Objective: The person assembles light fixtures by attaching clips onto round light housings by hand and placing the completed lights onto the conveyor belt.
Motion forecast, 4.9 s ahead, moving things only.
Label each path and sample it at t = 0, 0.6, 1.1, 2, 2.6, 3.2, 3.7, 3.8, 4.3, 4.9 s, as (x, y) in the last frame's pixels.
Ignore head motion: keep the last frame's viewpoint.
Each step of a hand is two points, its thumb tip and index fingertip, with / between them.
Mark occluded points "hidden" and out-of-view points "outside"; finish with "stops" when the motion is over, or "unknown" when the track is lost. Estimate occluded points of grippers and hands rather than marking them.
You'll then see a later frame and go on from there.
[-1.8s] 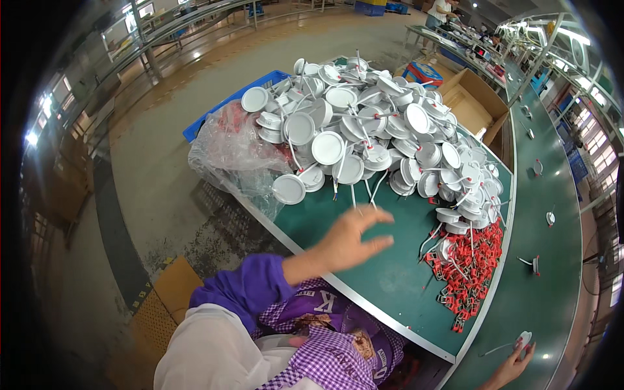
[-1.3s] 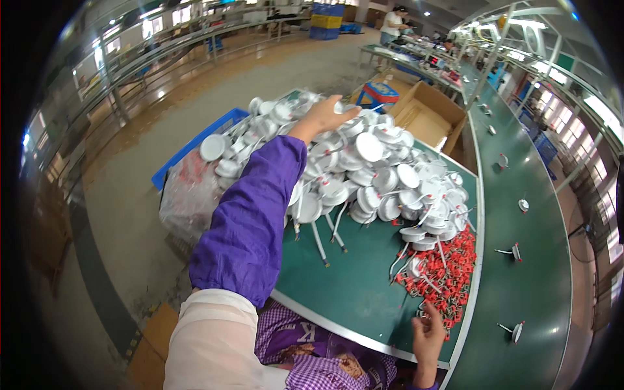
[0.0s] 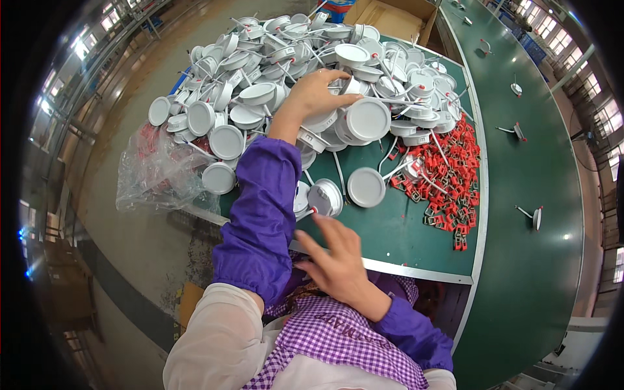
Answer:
round white light housing: (325, 198) (385, 200) (382, 233) (377, 239) (382, 239) (386, 246) (391, 249) (397, 240) (396, 246) (383, 240)
red spring clip: hidden hidden hidden (443, 218) (400, 238) (403, 242) (406, 247) (411, 246) (407, 259) (386, 250)
left hand: (357, 100)/(343, 77) (364, 121)/(360, 95) (362, 236)/(365, 208) (379, 240)/(375, 227) (389, 246)/(385, 229) (390, 255)/(389, 237) (394, 257)/(393, 241) (392, 250)/(391, 233) (383, 237)/(390, 232) (383, 229)/(384, 225)
right hand: (307, 261)/(307, 231) (359, 230)/(356, 216) (367, 268)/(367, 253) (443, 219)/(447, 218) (403, 252)/(403, 243) (398, 255)/(408, 240) (409, 254)/(414, 242) (424, 241)/(429, 234) (409, 236)/(403, 237) (396, 247)/(387, 261)

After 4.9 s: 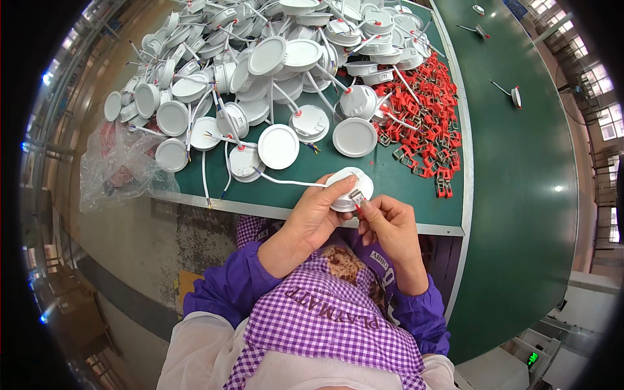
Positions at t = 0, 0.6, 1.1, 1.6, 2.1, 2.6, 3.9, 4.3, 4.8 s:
round white light housing: (349, 188) (354, 191) (354, 190) (356, 176) (348, 194) (344, 204) (338, 167) (333, 195) (345, 199)
red spring clip: (358, 202) (361, 198) (364, 201) (380, 187) (374, 190) (353, 203) (364, 179) hidden hidden
left hand: (350, 177)/(354, 174) (348, 175)/(362, 180) (347, 172)/(364, 176) (360, 183)/(356, 163) (357, 219)/(361, 177) (351, 231)/(354, 198) (340, 189)/(337, 162) (332, 188)/(332, 176) (349, 202)/(345, 184)
right hand: (369, 197)/(362, 215) (368, 198)/(363, 214) (388, 183)/(375, 183) (365, 188)/(376, 159) (365, 218)/(382, 158) (364, 219)/(367, 196) (360, 203)/(361, 199) (412, 173)/(417, 169) (418, 180)/(420, 176)

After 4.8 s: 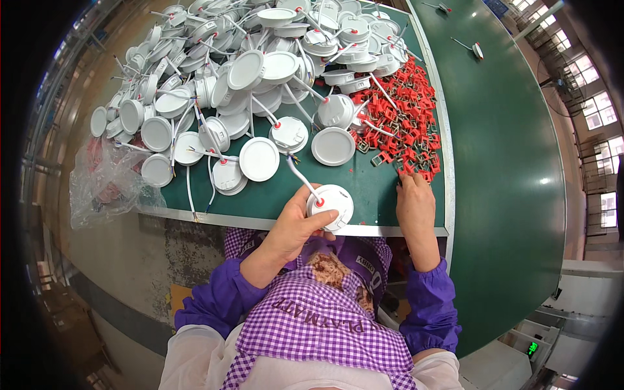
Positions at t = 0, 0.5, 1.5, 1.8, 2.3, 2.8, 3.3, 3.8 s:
round white light housing: (331, 207) (335, 209) (332, 210) (347, 226) (519, 135) stops
round white light housing: (333, 146) (333, 146) (333, 146) (333, 146) (336, 155) (299, 198) (323, 200) (328, 200)
red spring clip: (403, 175) (380, 190) (362, 207) (369, 218) (510, 150) stops
red spring clip: hidden hidden hidden hidden (409, 168) (389, 175) (403, 185) (356, 196)
left hand: (334, 209)/(330, 192) (347, 218)/(341, 197) (345, 227)/(348, 203) (352, 243)/(357, 216) (343, 168)/(337, 132) (285, 189)/(300, 156) (330, 197)/(331, 179) (341, 202)/(326, 190)
right hand: (403, 183)/(405, 179) (391, 197)/(393, 188) (364, 221)/(372, 195) (369, 234)/(371, 205) (412, 178)/(419, 168) (389, 180)/(391, 172) (403, 184)/(406, 179) (361, 202)/(363, 198)

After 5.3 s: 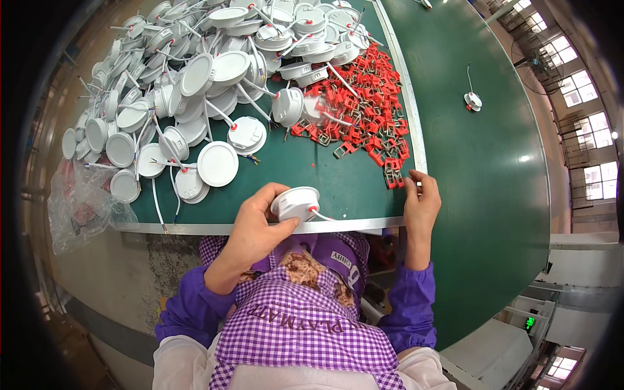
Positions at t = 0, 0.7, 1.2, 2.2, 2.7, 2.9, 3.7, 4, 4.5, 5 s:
round white light housing: (295, 205) (292, 207) (284, 204) (308, 229) (318, 217) (315, 222) (510, 198) stops
round white light housing: (217, 164) (217, 164) (217, 164) (217, 164) (217, 164) (217, 164) (217, 146) (269, 174) (283, 174) (289, 177)
red spring clip: (407, 181) (325, 191) (316, 194) (339, 213) (347, 212) (341, 213) hidden hidden hidden hidden
red spring clip: hidden hidden (369, 174) (369, 174) (369, 174) (369, 174) (368, 171) (352, 170) (314, 178) (315, 173)
left hand: (296, 221)/(294, 197) (310, 214)/(304, 194) (308, 215)/(303, 195) (327, 241)/(324, 220) (324, 235)/(327, 214) (319, 244)/(324, 215) (213, 170)/(218, 117) (263, 185)/(267, 159) (288, 181)/(284, 167) (296, 190)/(288, 171)
right hand: (405, 179)/(409, 170) (335, 192)/(339, 186) (323, 210)/(322, 201) (340, 228)/(338, 197) (330, 230)/(340, 199) (330, 230)/(339, 200) (364, 183)/(372, 169) (357, 170)/(358, 163) (320, 189)/(321, 178) (317, 188)/(319, 181)

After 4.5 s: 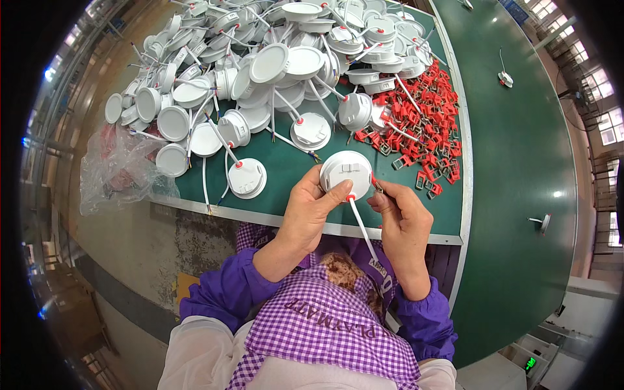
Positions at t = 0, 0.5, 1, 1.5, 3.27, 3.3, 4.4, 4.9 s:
round white light housing: (346, 175) (352, 180) (349, 201) (337, 183) (346, 197) (347, 197) (357, 228) (346, 244)
red spring clip: hidden hidden (422, 180) (423, 178) (367, 194) (369, 194) (383, 222) (383, 240)
left hand: (350, 183)/(346, 169) (357, 193)/(351, 174) (348, 215)/(347, 193) (339, 191)/(333, 165) (359, 208)/(354, 191) (360, 209)/(355, 192) (369, 248)/(368, 223) (351, 263)/(355, 236)
right hand: (378, 196)/(381, 186) (375, 195)/(378, 188) (367, 209)/(376, 183) (402, 195)/(408, 184) (371, 214)/(369, 201) (372, 213)/(370, 200) (377, 240)/(386, 207) (370, 234)/(372, 232)

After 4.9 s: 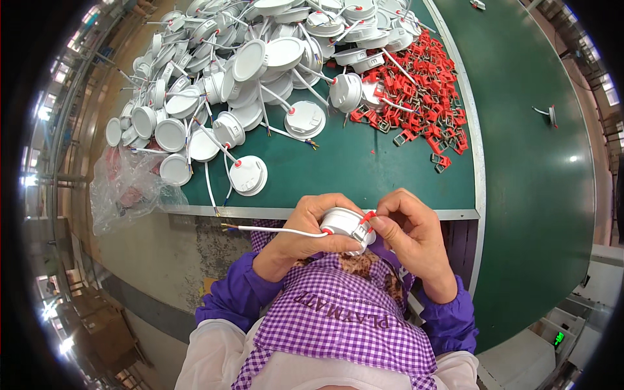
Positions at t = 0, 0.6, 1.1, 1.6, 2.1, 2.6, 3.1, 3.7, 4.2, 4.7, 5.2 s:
round white light housing: (346, 229) (354, 233) (506, 128) stops
round white light housing: (248, 175) (248, 175) (247, 173) (306, 176) (335, 172) (333, 182) (333, 183) (337, 191) (334, 202) (336, 195) (350, 198)
red spring clip: (367, 220) (391, 215) (489, 135) stops
red spring clip: hidden hidden hidden (437, 155) (370, 175) (355, 175) (355, 174) (359, 180) (362, 191) hidden hidden
red spring clip: hidden hidden hidden hidden (437, 164) (437, 164) (437, 164) (437, 164) (437, 164) (436, 165) (421, 166)
left hand: (359, 249)/(360, 220) (348, 238)/(353, 213) (250, 186)/(231, 164) (309, 185)/(281, 155) (337, 185)/(325, 159) (343, 194)/(329, 176) (340, 194)/(331, 177) (344, 201)/(331, 185) (339, 215)/(328, 197) (333, 205)/(331, 179) (350, 193)/(348, 179)
right hand: (374, 216)/(378, 214) (363, 208)/(370, 231) (469, 161)/(467, 161) (431, 161)/(439, 161) (379, 180)/(377, 172) (362, 193)/(362, 184) (362, 193)/(361, 184) (363, 195)/(364, 188) (359, 211)/(368, 178) (431, 170)/(440, 166) (425, 176)/(430, 174)

